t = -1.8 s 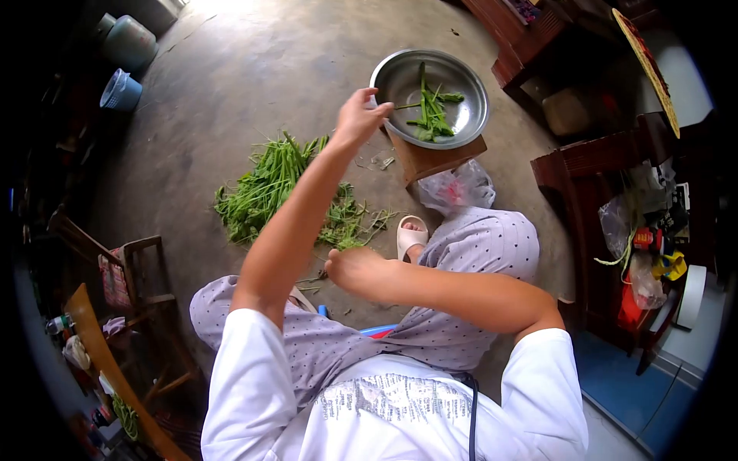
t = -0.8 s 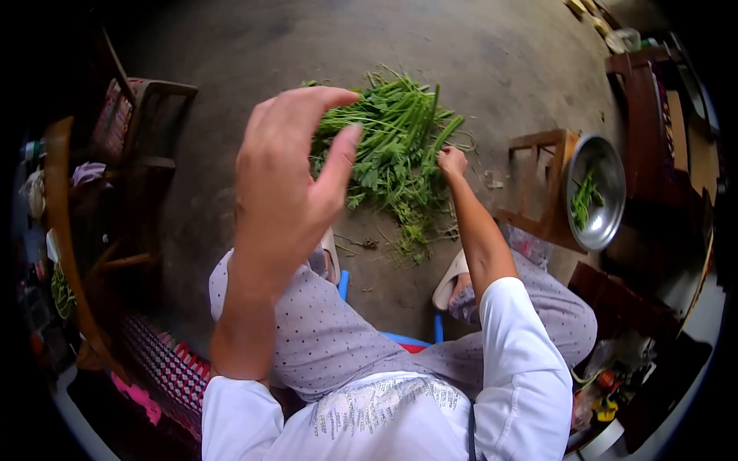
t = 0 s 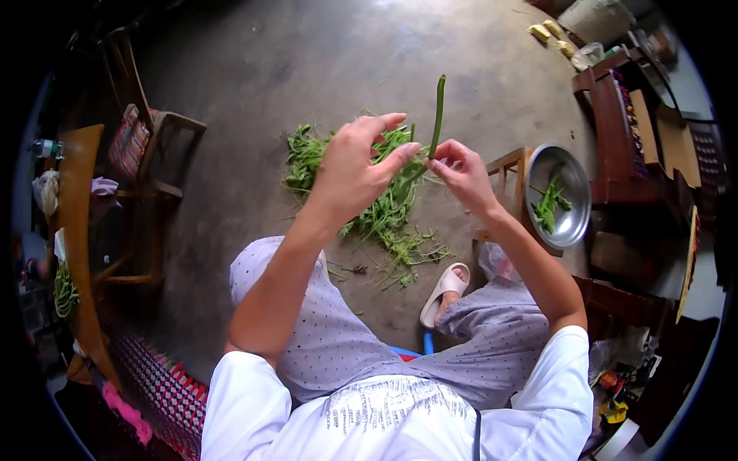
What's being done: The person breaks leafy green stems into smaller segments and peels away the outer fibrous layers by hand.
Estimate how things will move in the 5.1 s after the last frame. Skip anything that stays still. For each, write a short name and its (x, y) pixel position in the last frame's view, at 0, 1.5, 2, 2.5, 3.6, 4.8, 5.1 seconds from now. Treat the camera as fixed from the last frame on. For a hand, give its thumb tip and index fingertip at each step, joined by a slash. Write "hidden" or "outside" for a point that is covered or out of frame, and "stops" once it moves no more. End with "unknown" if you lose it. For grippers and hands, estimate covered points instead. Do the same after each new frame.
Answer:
long leafy green stem: (434, 144) (494, 291) (467, 273) (432, 254) (286, 202) (476, 290) (479, 286)
left hand: (407, 146)/(399, 122) (482, 266)/(485, 243) (440, 219)/(444, 203) (390, 179)/(403, 174) (200, 157)/(221, 125) (453, 267)/(460, 255) (455, 258)/(461, 244)
right hand: (427, 163)/(431, 161) (524, 268)/(503, 252) (507, 281)/(499, 274) (473, 283)/(471, 281) (460, 262)/(457, 253) (501, 260)/(484, 262) (487, 259)/(479, 264)

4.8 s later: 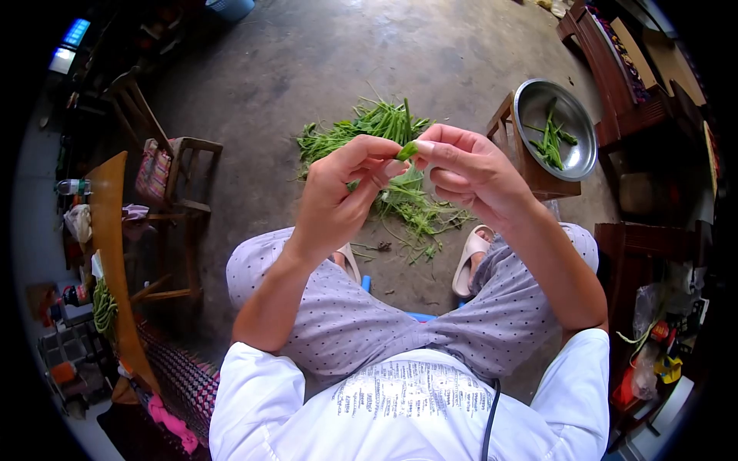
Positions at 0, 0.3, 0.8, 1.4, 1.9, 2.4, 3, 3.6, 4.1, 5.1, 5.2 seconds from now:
long leafy green stem: (399, 164) (400, 159) (396, 182) (371, 158) (333, 153) (298, 154) (230, 186) (329, 181) (377, 160) (361, 168) (366, 168)
left hand: (395, 165)/(400, 153) (392, 155)/(395, 142) (376, 141)/(390, 132) (332, 133)/(345, 123) (250, 126)/(257, 112) (211, 148)/(210, 125) (154, 189)/(146, 175) (311, 164)/(326, 141) (376, 162)/(372, 148) (324, 132)/(338, 118) (338, 136)/(350, 120)
right hand: (431, 139)/(422, 152) (415, 141)/(417, 155) (420, 160)/(431, 165) (410, 161)/(413, 157) (435, 178)/(428, 171) (470, 176)/(466, 171) (489, 195)/(489, 193) (414, 141)/(435, 157) (398, 150)/(409, 167) (383, 150)/(383, 150) (385, 146)/(380, 135)

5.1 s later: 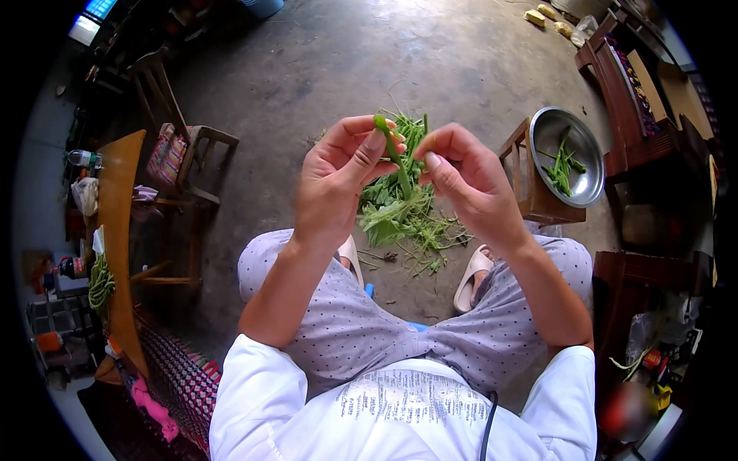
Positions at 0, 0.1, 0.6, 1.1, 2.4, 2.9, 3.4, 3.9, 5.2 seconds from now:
long leafy green stem: (401, 173) (407, 174) (413, 168) (396, 173) (372, 184) (402, 169) (405, 168) (403, 186) (406, 178)
left hand: (373, 136)/(385, 124) (386, 141)/(395, 128) (401, 149)/(405, 124) (365, 133)/(366, 110) (341, 141)/(350, 121) (398, 166)/(400, 145) (402, 165)/(403, 144) (370, 143)/(374, 127) (368, 140)/(370, 125)
right hand: (424, 160)/(422, 159) (429, 156)/(423, 145) (423, 143)/(417, 135) (424, 173)/(427, 173) (437, 163)/(429, 154) (420, 162)/(416, 151) (420, 161)/(421, 150) (421, 155)/(410, 149) (430, 140)/(413, 138)

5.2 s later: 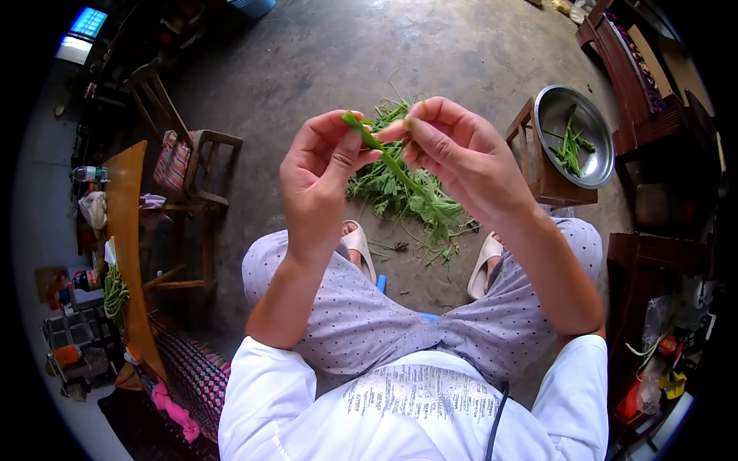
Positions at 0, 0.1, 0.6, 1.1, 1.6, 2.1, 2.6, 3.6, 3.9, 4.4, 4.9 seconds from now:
long leafy green stem: (395, 168) (388, 166) (377, 166) (382, 172) (357, 162) (382, 149) (340, 137) (376, 154) (393, 156) (390, 149) (384, 151)
left hand: (353, 132)/(355, 116) (341, 127)/(344, 112) (321, 122)/(323, 104) (322, 125)/(324, 105) (280, 122)/(283, 98) (395, 161)/(402, 149) (347, 132)/(362, 126) (382, 159)/(395, 149) (400, 163)/(411, 152) (406, 167)/(406, 153) (399, 160)/(402, 143)
right hand: (417, 125)/(400, 126) (434, 123)/(423, 129) (394, 177)/(394, 153) (414, 152)/(428, 152) (438, 187)/(439, 182) (412, 175)/(410, 187) (446, 223)/(447, 215) (416, 195)/(413, 177) (418, 193)/(413, 180) (420, 186)/(419, 175) (418, 173)/(415, 184)

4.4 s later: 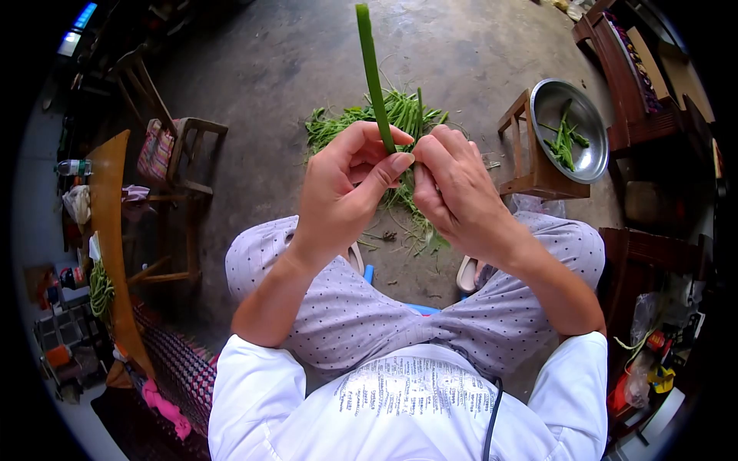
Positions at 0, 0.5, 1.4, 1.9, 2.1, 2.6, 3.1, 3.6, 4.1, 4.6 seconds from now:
long leafy green stem: (386, 136) (381, 138) (383, 141) (402, 150) (402, 148) (345, 118) (411, 112) (424, 115) (417, 111) (312, 112)
broad green leaf: hidden (438, 205) (453, 199) (464, 164) (486, 152) (585, 111) (562, 119) (470, 157) (477, 149) (367, 103)
left hand: (405, 156)/(404, 141) (397, 148)/(400, 131) (393, 143)/(400, 127) (417, 165)/(419, 147) (416, 169)/(416, 153) (356, 120)/(360, 108) (425, 115)/(432, 112) (485, 129)/(478, 116) (460, 99)/(461, 96) (320, 72)/(328, 64)
right hand: (418, 177)/(417, 165) (417, 163)/(413, 175) (433, 136)/(418, 147) (492, 101)/(471, 102) (524, 87)/(503, 83) (626, 80)/(615, 49) (613, 92)/(599, 81) (506, 100)/(489, 97) (507, 108)/(497, 115) (526, 180)/(529, 180)

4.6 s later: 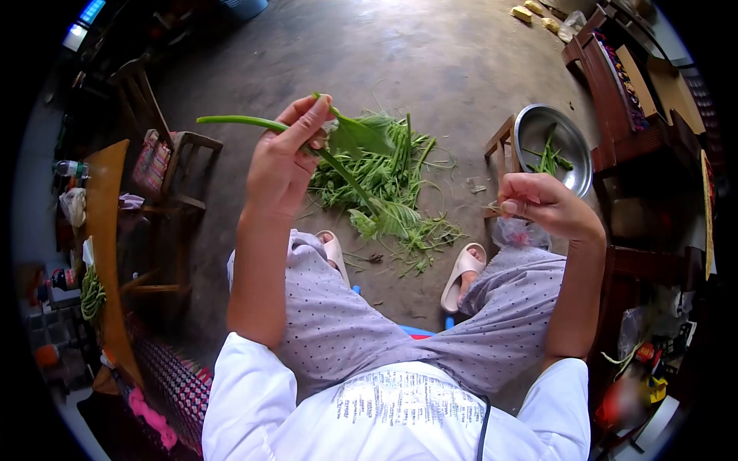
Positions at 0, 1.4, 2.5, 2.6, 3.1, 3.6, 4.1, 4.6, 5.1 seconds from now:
long leafy green stem: (309, 143) (300, 173) (372, 161) (376, 157) (398, 161) (405, 164) (405, 156) (364, 138) (271, 140)
broad green leaf: (359, 136) (365, 165) (537, 157) stops
left hand: (318, 106)/(325, 98) (312, 135)/(326, 128) (366, 110)/(411, 128) (371, 107)/(419, 128) (416, 123)/(435, 155) (413, 153)/(410, 154) (417, 158)/(412, 160) (360, 121)/(364, 122) (231, 123)/(243, 114)
right hand: (504, 207)/(508, 207) (460, 228)/(424, 186) (552, 149)/(556, 138) (521, 158)/(513, 148) (418, 204)/(432, 182) (427, 193)/(424, 186) (420, 199)/(422, 176) (447, 181)/(448, 183) (447, 206)/(450, 198)

